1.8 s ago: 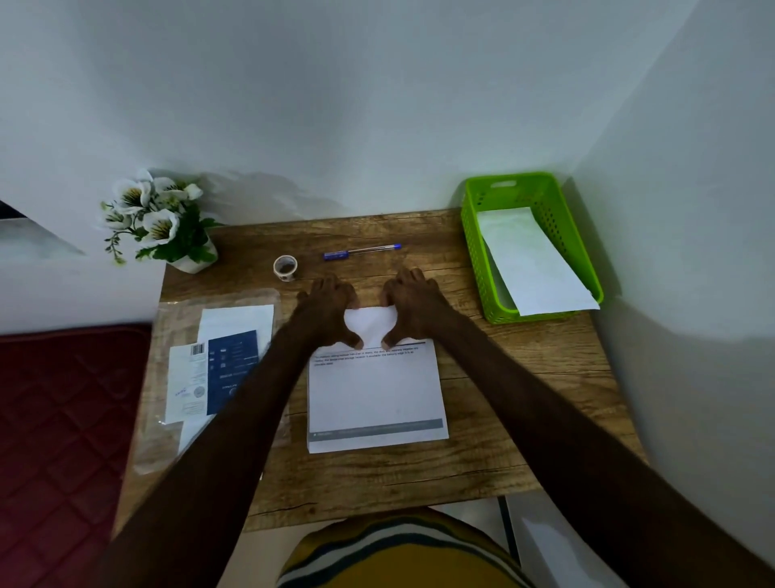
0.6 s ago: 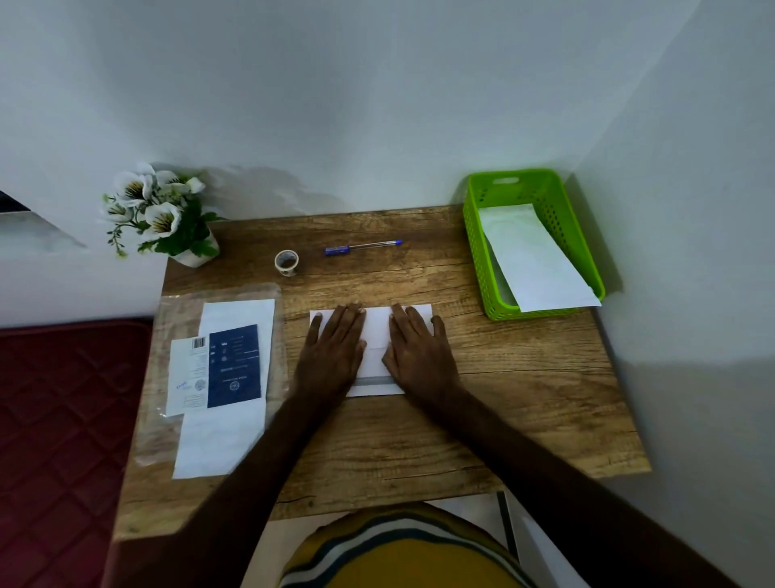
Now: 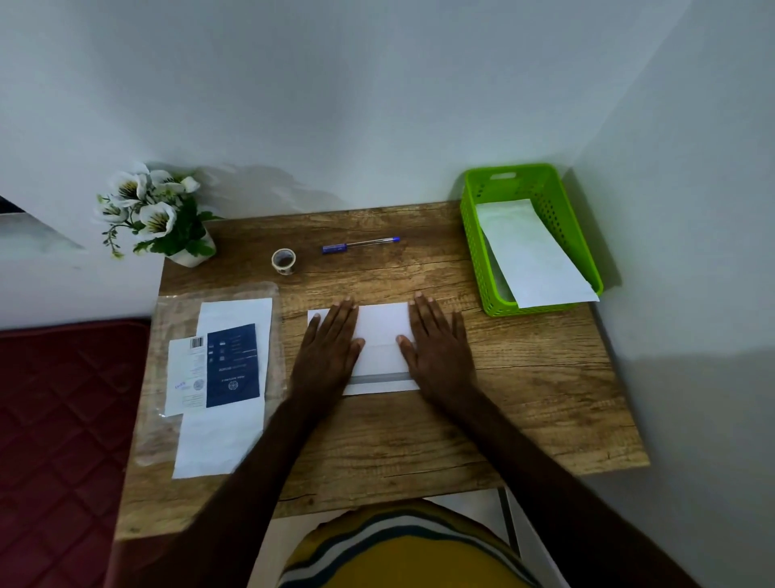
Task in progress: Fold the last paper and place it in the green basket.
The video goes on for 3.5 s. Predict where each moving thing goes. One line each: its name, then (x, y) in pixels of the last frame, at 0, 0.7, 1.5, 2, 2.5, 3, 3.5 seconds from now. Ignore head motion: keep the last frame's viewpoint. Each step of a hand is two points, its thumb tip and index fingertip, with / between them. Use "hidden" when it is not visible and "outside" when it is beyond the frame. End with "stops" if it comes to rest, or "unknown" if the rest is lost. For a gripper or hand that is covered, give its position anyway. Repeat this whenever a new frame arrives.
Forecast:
left hand: (359, 338)/(354, 304) (365, 343)/(357, 300) (362, 341)/(352, 299) (370, 362)/(359, 325) (363, 360)/(358, 326) (362, 360)/(334, 320) (335, 337)/(313, 305)
right hand: (402, 336)/(415, 301) (382, 344)/(389, 302) (379, 334)/(378, 301) (380, 356)/(383, 320) (368, 362)/(370, 327) (403, 355)/(421, 314) (391, 355)/(397, 348)

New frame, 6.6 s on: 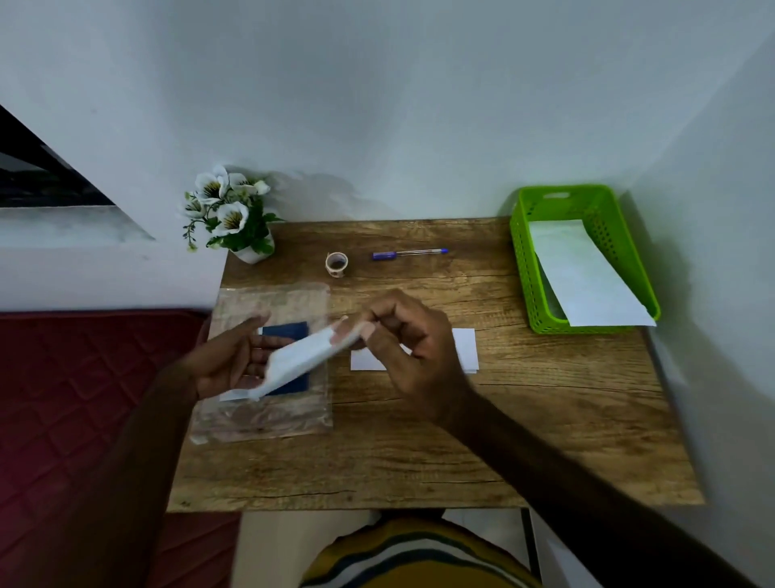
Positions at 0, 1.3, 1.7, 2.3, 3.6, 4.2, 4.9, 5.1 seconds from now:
white printed paper sheet: (414, 350) (413, 347) (416, 346) (412, 346) (460, 315) (452, 389) (446, 369) (432, 371)
long white envelope: (303, 356) (315, 350) (315, 342) (315, 344) (317, 342) stops
left hand: (271, 320)/(293, 352) (252, 340)/(246, 367) (378, 384)/(369, 349) (382, 384)/(359, 344) (372, 383)/(349, 351) (368, 394)/(351, 377) (365, 388)/(358, 382) (368, 388)/(361, 381)
right hand: (366, 318)/(361, 324) (414, 351)/(404, 345) (461, 350)/(490, 341) (437, 346)/(477, 344) (503, 314)/(496, 315) (496, 369)/(493, 383) (495, 362)/(488, 365) (475, 370)/(467, 378)

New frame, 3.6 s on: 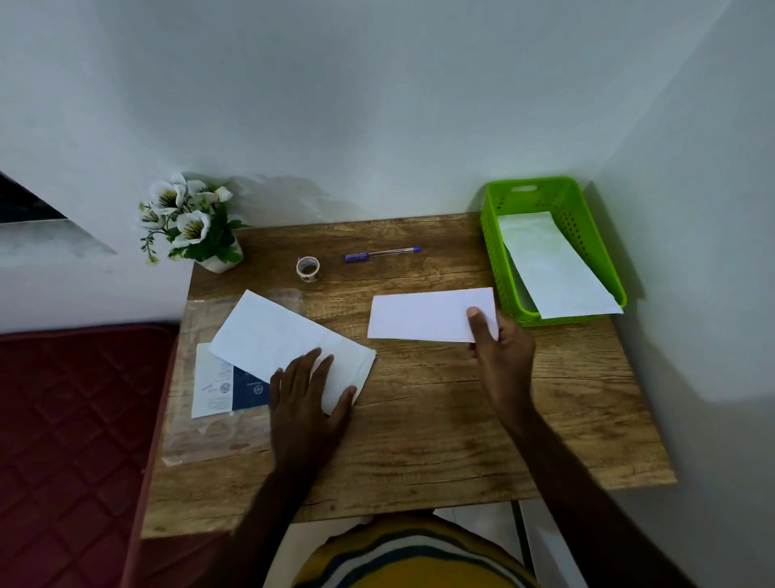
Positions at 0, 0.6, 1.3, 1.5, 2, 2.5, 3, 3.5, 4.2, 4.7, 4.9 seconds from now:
white printed paper sheet: (432, 315) (429, 389) (422, 369) (408, 372) (383, 376) (378, 377) hidden hidden hidden hidden hidden
left hand: (350, 388)/(325, 357) (346, 400)/(329, 384) (342, 395)/(335, 389) (345, 394)/(339, 387) (344, 389)/(337, 383) (354, 393)/(346, 384) (361, 393)/(351, 386) (356, 382)/(352, 367) (359, 381)/(352, 366) (364, 394)/(363, 373) (364, 395)/(363, 372)
right hand: (475, 311)/(468, 313) (471, 366)/(469, 380) (470, 359)/(463, 363) (451, 368)/(444, 377) (437, 383)/(433, 391) (395, 370)/(391, 382) (371, 369)/(367, 378) (398, 368)/(394, 373) (372, 361)/(372, 345) (373, 349)/(378, 317) (371, 352)/(375, 318)

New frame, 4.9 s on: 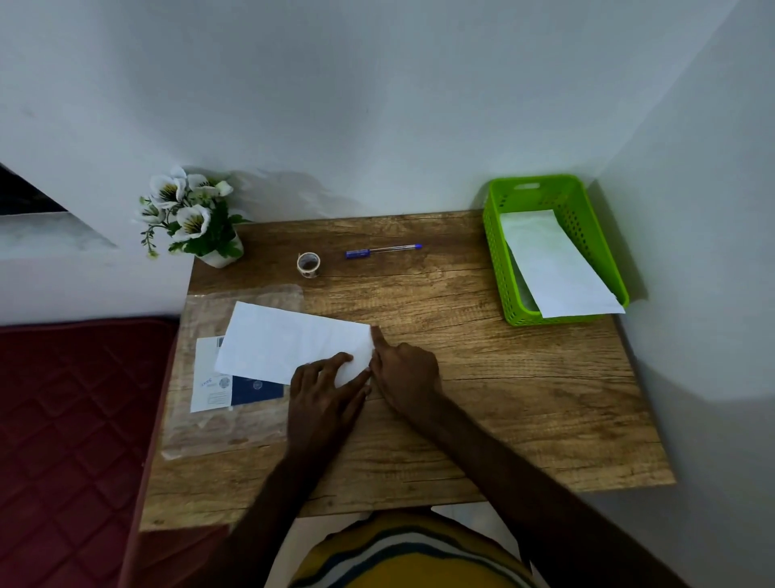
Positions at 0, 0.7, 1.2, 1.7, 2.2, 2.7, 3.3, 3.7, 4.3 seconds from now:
long white envelope: (297, 347) (297, 349) (296, 349) (296, 351) (303, 347) (308, 341) (313, 336) (361, 351) (392, 368)
left hand: (363, 391)/(363, 369) (362, 398)/(365, 379) (362, 407)/(366, 383) (371, 342)/(356, 321) (376, 328)/(372, 328) (384, 308)/(381, 312) (385, 292)/(378, 290) (366, 251)/(365, 257) (351, 291)/(348, 299)
right hand: (372, 349)/(376, 315) (380, 320)/(398, 292) (370, 365)/(397, 316) (370, 364)/(400, 319) (374, 351)/(390, 329) (377, 320)/(374, 336) (375, 343)/(370, 357) (426, 289)/(419, 299) (417, 293)/(417, 294)

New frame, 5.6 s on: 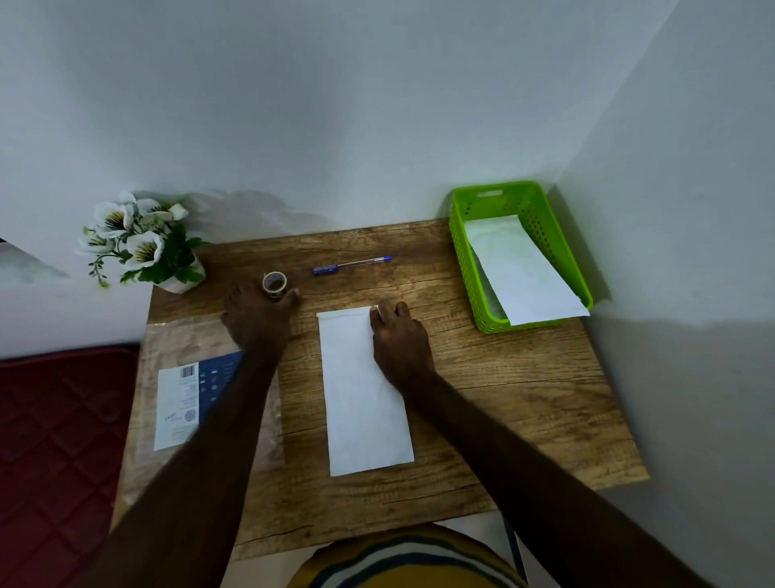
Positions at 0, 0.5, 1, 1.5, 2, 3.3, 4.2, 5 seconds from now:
small tape roll: (275, 285) (289, 287) (337, 319) (349, 322) (346, 316) (307, 289) (296, 289) (296, 289)
left hand: (297, 291)/(260, 288) (305, 297)/(280, 286) (346, 335)/(331, 310) (357, 335)/(348, 301) (346, 321)/(345, 306) (313, 299)/(302, 279) (371, 334)/(354, 317) (370, 327)/(363, 317)
right hand: (384, 343)/(384, 323) (383, 342)/(383, 321) (367, 309)/(364, 294) (364, 308)/(359, 300) (366, 307)/(363, 302) (384, 309)/(379, 313) stops

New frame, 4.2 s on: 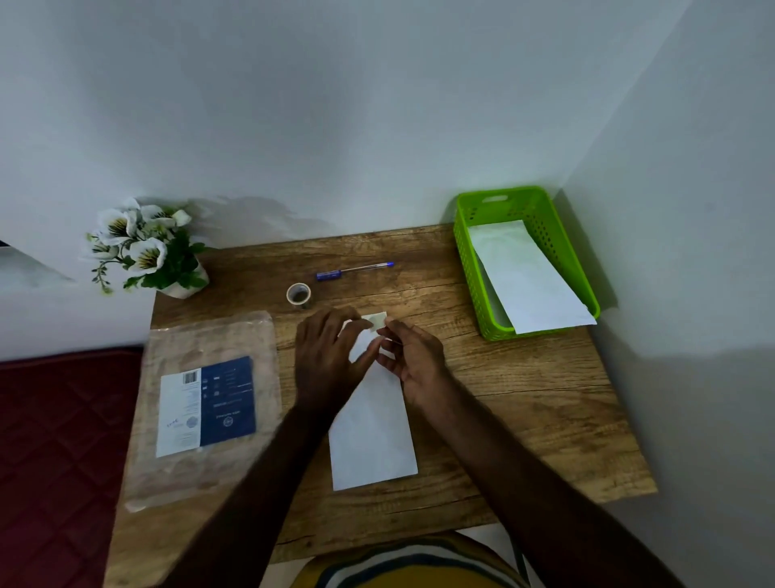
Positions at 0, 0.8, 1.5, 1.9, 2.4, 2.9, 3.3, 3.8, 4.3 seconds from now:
left hand: (374, 342)/(357, 324) (373, 334)/(366, 324) (368, 331)/(366, 331) (363, 329)/(362, 329) (362, 317)/(362, 311) (372, 316)/(371, 315) stops
right hand: (387, 321)/(383, 325) (388, 319)/(381, 325) (382, 338)/(380, 341) (382, 341)/(380, 346) (388, 328)/(385, 335) (382, 324)/(383, 337) (381, 322)/(384, 334) stops

